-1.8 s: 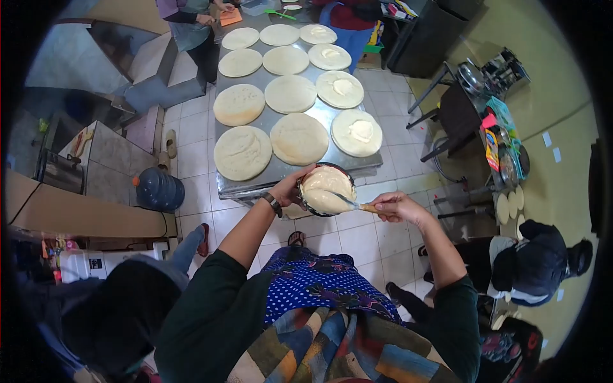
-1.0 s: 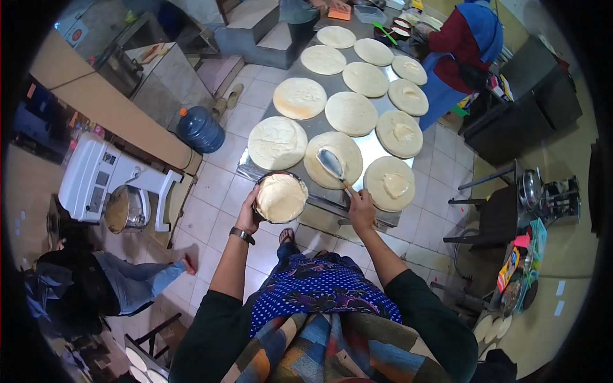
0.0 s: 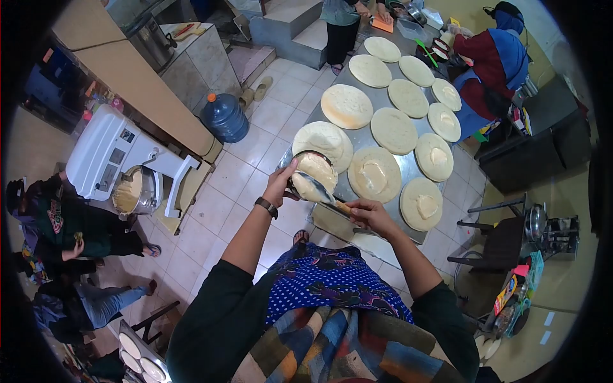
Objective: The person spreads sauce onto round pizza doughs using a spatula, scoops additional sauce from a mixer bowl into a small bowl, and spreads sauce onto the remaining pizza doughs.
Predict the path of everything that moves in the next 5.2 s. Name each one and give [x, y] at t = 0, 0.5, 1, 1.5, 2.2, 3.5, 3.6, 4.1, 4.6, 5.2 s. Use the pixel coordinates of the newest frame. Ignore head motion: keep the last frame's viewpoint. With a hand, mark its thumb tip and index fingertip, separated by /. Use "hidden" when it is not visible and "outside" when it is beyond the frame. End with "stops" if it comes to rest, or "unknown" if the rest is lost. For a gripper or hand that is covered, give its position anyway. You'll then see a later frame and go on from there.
small dark sauce bowl: [313, 176] [289, 163] [264, 164] [308, 164] [358, 146] [359, 134] [353, 132] [320, 113] [301, 111] [367, 143]
spatula with wooden handle: [337, 204] [342, 174] [328, 180] [330, 182] [409, 155] [383, 155] [377, 153] [364, 125] [355, 121] [415, 161]
left hand: [294, 159]/[298, 171] [266, 151]/[277, 159] [239, 155]/[252, 159] [289, 144]/[295, 155] [342, 129]/[345, 138] [348, 114]/[343, 129] [342, 111]/[339, 127] [301, 97]/[307, 111] [280, 96]/[289, 107] [352, 122]/[355, 132]
right hand: [353, 211]/[346, 208] [351, 181]/[345, 179] [339, 194]/[339, 186] [351, 193]/[344, 184] [417, 164]/[411, 161] [398, 158]/[391, 156] [392, 157]/[385, 157] [376, 130]/[367, 131] [360, 132]/[360, 125] [425, 172]/[418, 168]

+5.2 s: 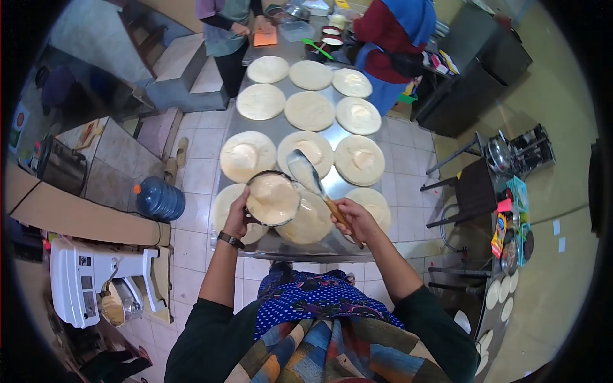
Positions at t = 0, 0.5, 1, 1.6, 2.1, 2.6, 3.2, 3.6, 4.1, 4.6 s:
small dark sauce bowl: [273, 198] [420, 236] [440, 214] [436, 159] [409, 134] [384, 137] [352, 137] [352, 119] [352, 102] [347, 90]
spatula with wooden handle: [326, 198] [451, 241] [464, 225] [460, 168] [433, 121] [347, 91] [344, 105] [361, 90] [368, 97] [366, 80]
left hand: [246, 188]/[258, 190] [420, 214]/[416, 220] [439, 194]/[436, 204] [428, 146]/[427, 153] [398, 129]/[397, 132] [379, 144]/[370, 143] [348, 147]/[342, 148] [347, 122]/[340, 132] [347, 98]/[341, 113] [342, 86]/[335, 103]
right hand: [342, 206]/[333, 204] [464, 246]/[461, 241] [475, 223]/[471, 226] [468, 165]/[465, 169] [439, 118]/[435, 121] [354, 89]/[350, 89] [352, 101]/[347, 101] [368, 83]/[363, 84] [374, 89]/[370, 92] [368, 74]/[367, 79]

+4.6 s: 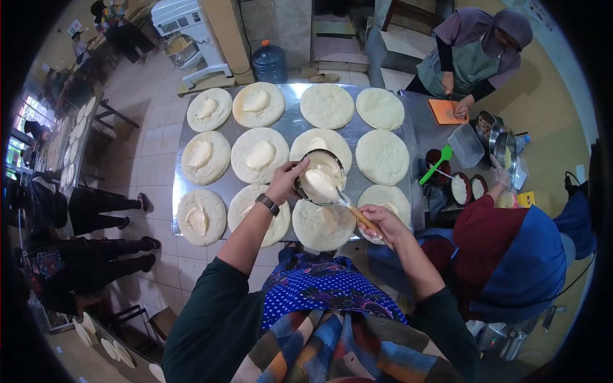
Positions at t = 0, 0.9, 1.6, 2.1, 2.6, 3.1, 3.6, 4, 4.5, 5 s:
small dark sauce bowl: [320, 177] [349, 158] [334, 160] [309, 156] [291, 149] [279, 147] [283, 147] [303, 156] [310, 153] [317, 148]
spatula with wooden handle: [351, 210] [400, 182] [390, 176] [337, 179] [329, 174] [343, 116] [338, 132] [321, 160] [331, 179] [338, 181]
left hand: [306, 159]/[304, 166] [336, 141]/[334, 152] [321, 141]/[317, 149] [296, 135]/[294, 147] [268, 134]/[276, 146] [256, 135]/[266, 144] [261, 133]/[270, 143] [286, 136]/[289, 143] [296, 134]/[294, 143] [302, 129]/[298, 140]
right hand: [365, 214]/[357, 213] [406, 190]/[400, 186] [396, 190]/[394, 183] [356, 184]/[350, 180] [343, 175]/[334, 178] [348, 125]/[348, 118] [351, 138]/[346, 135] [340, 169]/[333, 162] [346, 187]/[342, 180] [354, 186]/[346, 188]

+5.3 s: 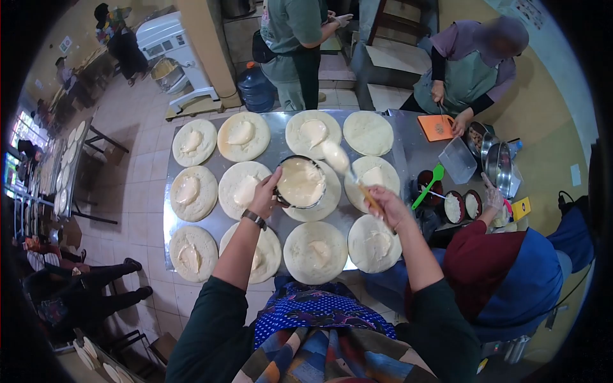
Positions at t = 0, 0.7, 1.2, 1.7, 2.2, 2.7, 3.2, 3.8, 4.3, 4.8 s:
small dark sauce bowl: [301, 182] [294, 186] [315, 201] [311, 213] [280, 220] [282, 224] [284, 228] [284, 239] [281, 241] [274, 233]
spatula with wooden handle: [359, 184] [375, 156] [343, 209] [337, 213] [304, 213] [306, 215] [307, 219] [307, 229] [307, 242] [301, 254]
left hand: [279, 169]/[285, 174] [269, 174]/[276, 176] [288, 185]/[300, 188] [281, 198]/[301, 199] [249, 212]/[268, 205] [251, 218]/[270, 210] [250, 225]/[268, 214] [252, 237]/[262, 228] [257, 238]/[260, 233] [253, 229]/[256, 225]
right hand: [372, 191]/[365, 190] [385, 164]/[384, 161] [364, 216]/[361, 208] [458, 202]/[444, 204] [447, 232]/[440, 234] [430, 217]/[430, 216] [423, 221]/[428, 216] [418, 212]/[425, 204] [333, 248]/[324, 237] [323, 259]/[318, 249]

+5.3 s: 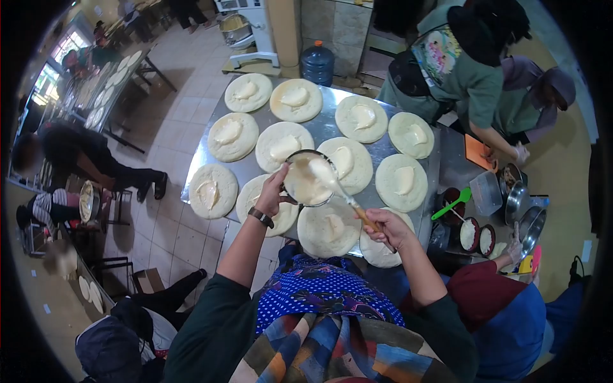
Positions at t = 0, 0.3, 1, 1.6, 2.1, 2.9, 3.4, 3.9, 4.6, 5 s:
small dark sauce bowl: [310, 178] [301, 187] [257, 229] [197, 251] [163, 281] outside outside outside outside outside
spatula with wooden handle: [355, 208] [415, 153] [405, 167] [239, 264] [235, 275] [248, 324] [230, 330] [222, 333] [249, 276] [242, 239]
left hand: [286, 165]/[293, 168] [269, 179]/[282, 177] [229, 221]/[243, 211] [188, 240]/[205, 233] [157, 275]/[172, 259] [208, 381]/[207, 367] outside outside outside [200, 362]/[197, 363]
right hand: [369, 214]/[358, 217] [416, 158]/[412, 161] [411, 184]/[409, 176] [262, 278]/[252, 269] [252, 284]/[247, 276] [245, 318]/[252, 319] [233, 326]/[237, 326] [228, 334]/[228, 330] [267, 284]/[261, 277] [262, 244]/[248, 238]

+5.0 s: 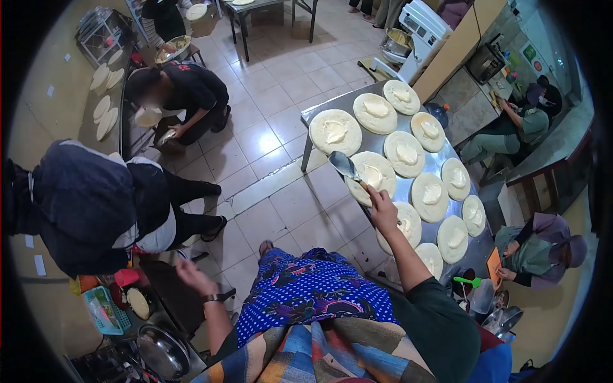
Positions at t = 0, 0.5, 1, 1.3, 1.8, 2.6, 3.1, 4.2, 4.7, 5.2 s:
spatula with wooden handle: [361, 183] [352, 148] [347, 149] [356, 138] [342, 150] [321, 141] [348, 133] [324, 121] [339, 125] [322, 109]
round pizza dough with sauce: [335, 133] [335, 133] [335, 133] [335, 133] [332, 133] [324, 109] [325, 109] [329, 120] hidden hidden
left hand: [186, 259]/[179, 257] [280, 138]/[291, 149] [313, 131]/[315, 136] [312, 130]/[315, 136] [318, 120]/[328, 126] [312, 93]/[332, 96] [310, 94]/[331, 95] [319, 97]/[337, 102] unknown
right hand: [372, 199]/[369, 186] [361, 164]/[357, 150] [357, 170]/[353, 153] [359, 156]/[359, 141] [345, 162]/[345, 158] [337, 148]/[334, 144] [349, 148]/[350, 144] [337, 130]/[335, 127] [340, 139]/[338, 133] [333, 124]/[333, 113]

